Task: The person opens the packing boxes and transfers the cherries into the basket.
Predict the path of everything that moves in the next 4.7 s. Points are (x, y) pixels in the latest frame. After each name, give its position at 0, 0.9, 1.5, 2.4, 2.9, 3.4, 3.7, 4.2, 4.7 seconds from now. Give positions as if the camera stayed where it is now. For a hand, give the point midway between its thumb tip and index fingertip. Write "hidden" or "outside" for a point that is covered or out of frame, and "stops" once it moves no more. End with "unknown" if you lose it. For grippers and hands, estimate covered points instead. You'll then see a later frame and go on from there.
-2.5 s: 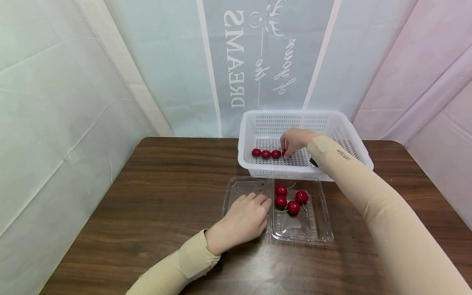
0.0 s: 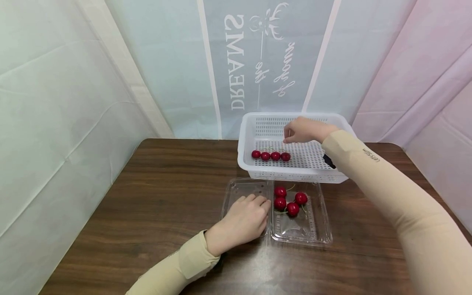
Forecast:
right hand: (291, 143) (296, 149) (301, 161) (304, 192) (305, 202) (306, 202) (305, 203) (304, 205) (301, 206)

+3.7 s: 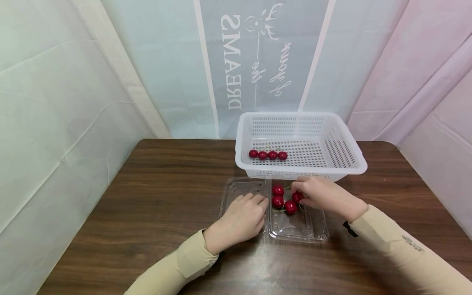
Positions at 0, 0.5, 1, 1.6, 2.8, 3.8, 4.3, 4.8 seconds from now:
red cherry: (297, 197) (297, 198) (297, 199) (297, 198) (300, 194) (304, 185) (306, 178) (308, 172)
right hand: (302, 201) (301, 204) (298, 204) (299, 204) (303, 198) (308, 189) (309, 181) (311, 175)

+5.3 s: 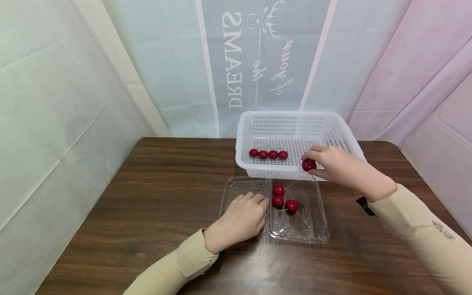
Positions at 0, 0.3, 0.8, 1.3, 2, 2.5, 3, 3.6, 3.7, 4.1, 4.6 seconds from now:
red cherry: (309, 165) (307, 162) (303, 154) (301, 146) (297, 141) stops
right hand: (312, 168) (312, 165) (307, 157) (304, 150) (299, 146) stops

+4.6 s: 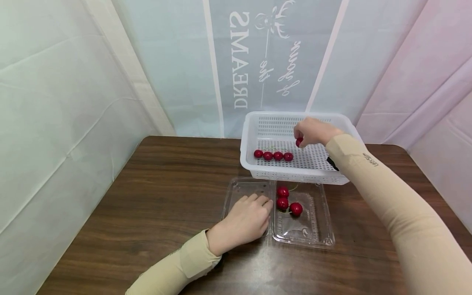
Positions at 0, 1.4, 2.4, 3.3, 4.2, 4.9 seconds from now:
red cherry: (299, 143) (300, 150) (297, 156) stops
right hand: (304, 145) (306, 153) (303, 157) (302, 157) (301, 156) (302, 146)

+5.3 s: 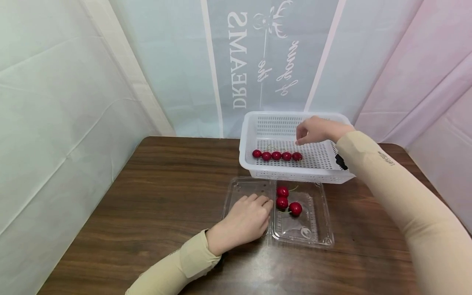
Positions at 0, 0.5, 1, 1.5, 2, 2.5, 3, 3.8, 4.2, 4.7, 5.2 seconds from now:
right hand: (303, 143) (304, 143) (299, 152) (299, 166) (303, 180) (303, 195) (302, 204) (300, 213) stops

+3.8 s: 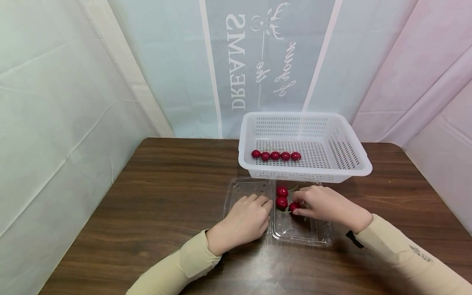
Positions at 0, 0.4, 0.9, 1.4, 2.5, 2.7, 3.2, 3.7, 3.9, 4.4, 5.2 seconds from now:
red cherry: (294, 208) (295, 209) (296, 208) (296, 208) (295, 208) (295, 208) (295, 208) (296, 207) (298, 205) (303, 194) (306, 181)
right hand: (299, 212) (296, 212) (295, 212) (296, 213) (297, 212) (297, 212) (298, 212) (299, 211) (300, 209) (305, 199) (309, 186)

